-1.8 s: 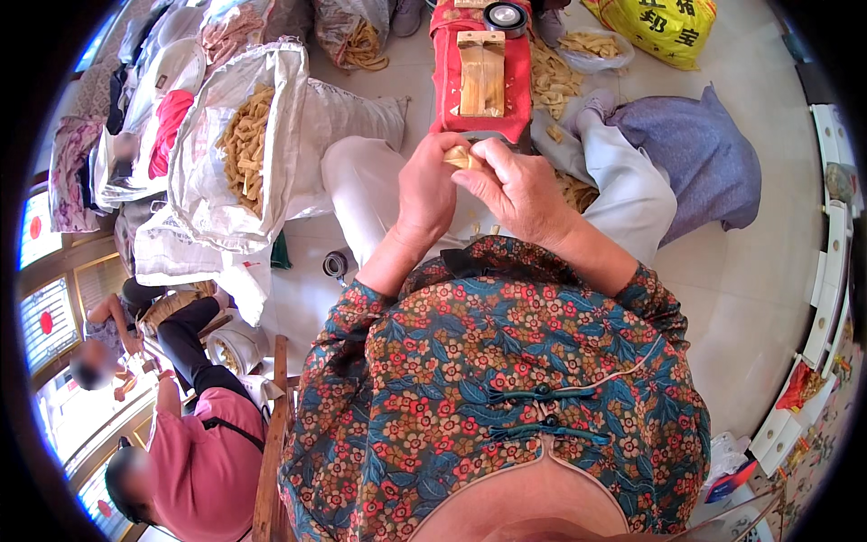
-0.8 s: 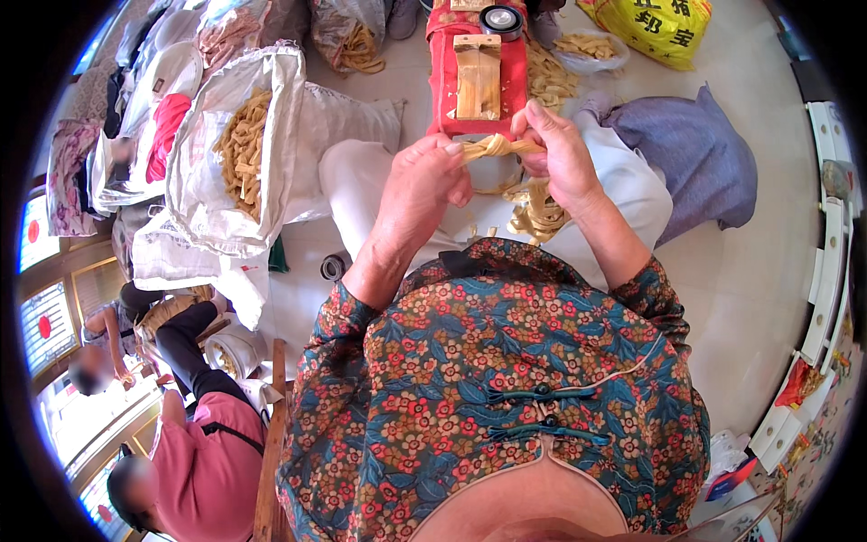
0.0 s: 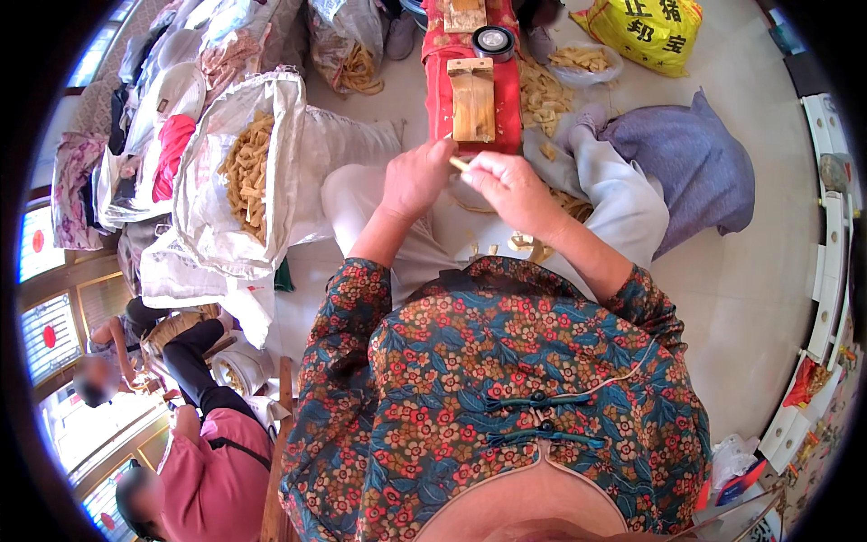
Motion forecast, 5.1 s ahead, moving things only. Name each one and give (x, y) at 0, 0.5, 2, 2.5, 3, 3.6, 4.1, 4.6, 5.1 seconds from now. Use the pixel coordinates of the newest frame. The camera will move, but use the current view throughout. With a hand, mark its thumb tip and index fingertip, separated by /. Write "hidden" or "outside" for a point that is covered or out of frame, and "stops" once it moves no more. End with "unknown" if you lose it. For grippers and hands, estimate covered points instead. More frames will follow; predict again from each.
long pale yellow strip: (461, 165) (470, 105) (471, 181) (486, 156) (479, 153) (477, 163) (480, 158) (473, 182) (466, 135)
first bunch of yellow strip knots: hidden hidden (452, 200) (454, 175) (439, 175) (454, 187) (412, 176) (425, 158) (436, 144)
left hand: (450, 160)/(451, 144) (450, 109)/(454, 105) (461, 181)/(467, 153) (478, 164)/(485, 158) (468, 157)/(470, 177) (490, 174)/(484, 188) (444, 157)/(441, 145) (451, 182)/(460, 162) (452, 140)/(454, 127)
right hand: (468, 174)/(474, 180) (487, 108)/(493, 116) (473, 166)/(471, 180) (495, 165)/(489, 161) (491, 156)/(482, 164) (493, 161)/(482, 165) (501, 153)/(501, 163) (473, 194)/(489, 200) (483, 145)/(490, 153)

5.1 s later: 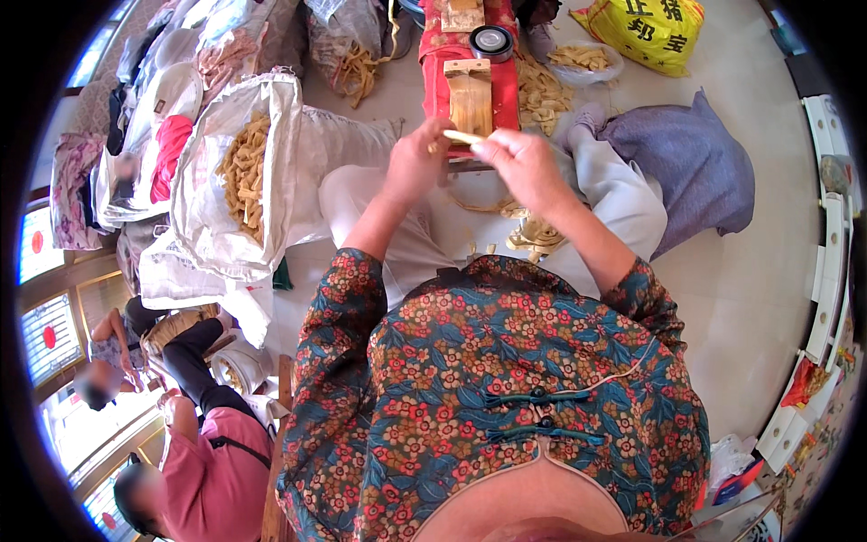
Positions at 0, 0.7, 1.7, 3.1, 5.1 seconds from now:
long pale yellow strip: (463, 137) (475, 121) (469, 169) (465, 156) (465, 119)
first bunch of yellow strip knots: (433, 146) hidden (451, 199) (445, 178) (438, 117)
left hand: (449, 142)/(451, 128) (448, 124)/(439, 121) (457, 191)/(463, 173) (470, 170)/(469, 176) (444, 122)/(435, 114)
right hand: (480, 148)/(487, 156) (491, 118)/(503, 131) (471, 162)/(469, 170) (481, 156)/(475, 158) (482, 115)/(490, 123)

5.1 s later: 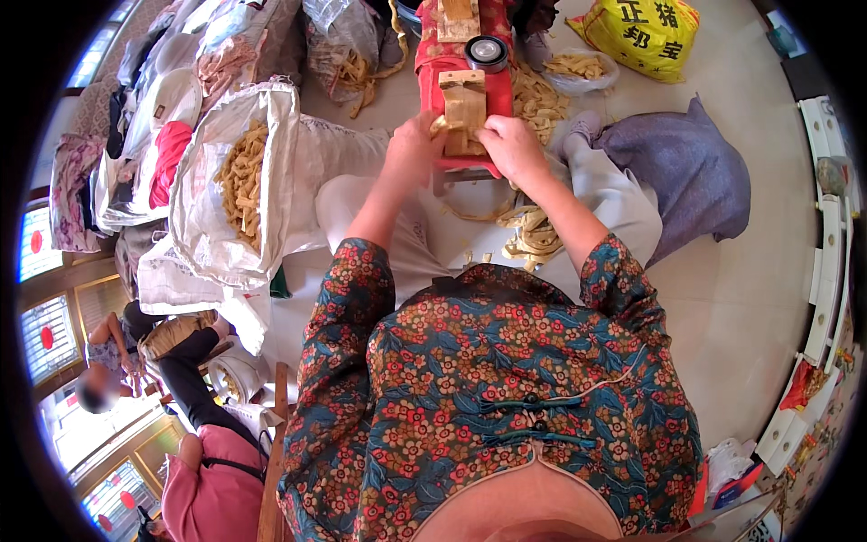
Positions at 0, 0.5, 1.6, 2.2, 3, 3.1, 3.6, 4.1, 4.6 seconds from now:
long pale yellow strip: (463, 129) (478, 162) (459, 216) (458, 197) (474, 178) (484, 173) (469, 219) (458, 153) (466, 117)
left hand: (442, 132)/(434, 123) (265, 142)/(227, 126) (464, 234)/(470, 230) (450, 197)/(456, 187) (460, 183)/(460, 173) (449, 177)/(449, 170) (453, 208)/(464, 187) (448, 155)/(451, 145) (453, 123)/(447, 119)
right hand: (480, 125)/(488, 134) (477, 176)/(477, 165) (457, 202)/(454, 199) (462, 210)/(468, 205) (500, 156)/(488, 176) (533, 139)/(515, 163) (467, 206)/(473, 218) (475, 160)/(480, 176) (481, 116)/(486, 125)

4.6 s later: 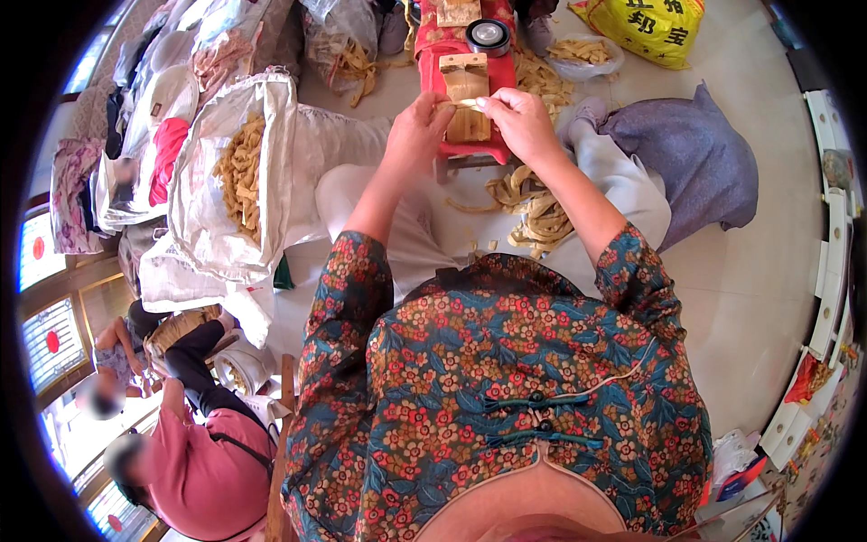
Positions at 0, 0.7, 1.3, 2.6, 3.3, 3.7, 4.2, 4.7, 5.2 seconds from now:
long pale yellow strip: (465, 103) (450, 173) (467, 198) (492, 175) (469, 176) (457, 146) (464, 104) (446, 213) (466, 180)
second bunch of yellow strip knots: hidden (427, 187) (442, 216) (436, 181) (433, 161) (432, 153) (427, 112) (439, 174) (453, 196)
left hand: (451, 109)/(445, 105) (454, 175)/(474, 176) (441, 192)/(458, 164) (479, 170)/(478, 189) (450, 189)/(462, 165) (446, 149)/(447, 139) (452, 108)/(447, 103) (472, 190)/(477, 205) (465, 198)/(471, 196)
right hand: (480, 101)/(486, 110) (454, 220)/(457, 210) (467, 166)/(464, 179) (493, 142)/(492, 154) (474, 180)/(479, 188) (469, 156)/(472, 169) (481, 102)/(490, 116) (454, 188)/(458, 177) (463, 168)/(466, 167)

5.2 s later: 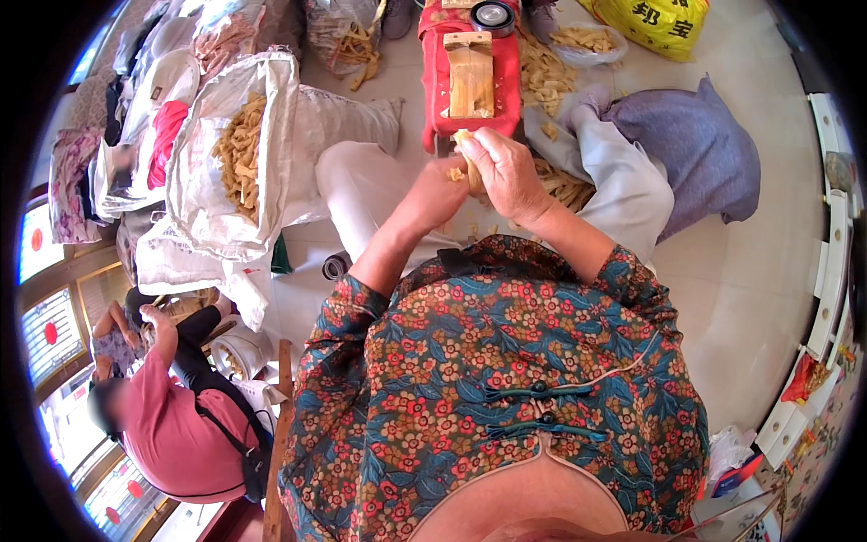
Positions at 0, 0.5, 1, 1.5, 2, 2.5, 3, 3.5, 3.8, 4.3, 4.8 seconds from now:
long pale yellow strip: (469, 156) (460, 153) (459, 152) (499, 152) (478, 164) (460, 144) (473, 88) (516, 106) (504, 127) (462, 167) (472, 159)
second bunch of yellow strip knots: (455, 173) (430, 148) (434, 149) (452, 161) (442, 133) (434, 110) (428, 92) (372, 96) hidden hidden hidden
left hand: (467, 175)/(474, 174) (449, 150)/(457, 143) (450, 147)/(449, 140) (488, 160)/(484, 180) (478, 163)/(472, 146) (446, 140)/(450, 124) (453, 90)/(457, 93) (375, 97)/(363, 91) (262, 119)/(225, 102) (460, 155)/(483, 158) (461, 160)/(464, 140)
right hand: (466, 142)/(469, 143) (463, 165)/(472, 155) (468, 159)/(459, 156) (503, 121)/(511, 125) (477, 131)/(483, 140) (464, 153)/(470, 164) (484, 88)/(490, 100) (520, 110)/(519, 117) (507, 134)/(507, 131) (465, 184)/(465, 176) (474, 137)/(473, 150)

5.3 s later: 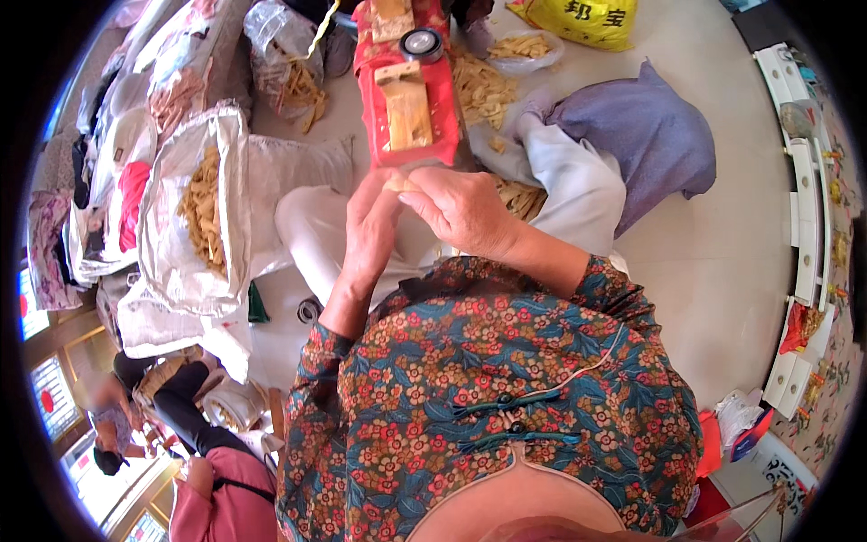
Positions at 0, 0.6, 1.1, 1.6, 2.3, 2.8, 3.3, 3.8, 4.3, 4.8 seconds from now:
long pale yellow strip: (400, 184) (409, 164) (440, 175) (419, 184) (404, 131) (412, 133) (404, 180) (412, 181) (404, 183) (399, 177)
small yellow strip knot: hidden hidden hidden hidden hidden hidden (378, 198) (395, 218) (368, 199) (368, 201)
left hand: (392, 185)/(402, 175) (404, 183)/(411, 182) (418, 186)/(415, 212) (406, 201)/(411, 185) (383, 132)/(392, 131) (388, 128)/(377, 127) (404, 185)/(422, 182) (390, 197)/(399, 183) (398, 184)/(402, 174) (396, 177)/(406, 191)
right hand: (406, 195)/(416, 184) (414, 172)/(408, 175) (448, 126)/(450, 150) (418, 193)/(425, 199) (421, 131)/(431, 142) (430, 120)/(440, 127) (397, 212)/(396, 203) (408, 167)/(414, 172) (409, 196)/(414, 182) (410, 184)/(401, 178)

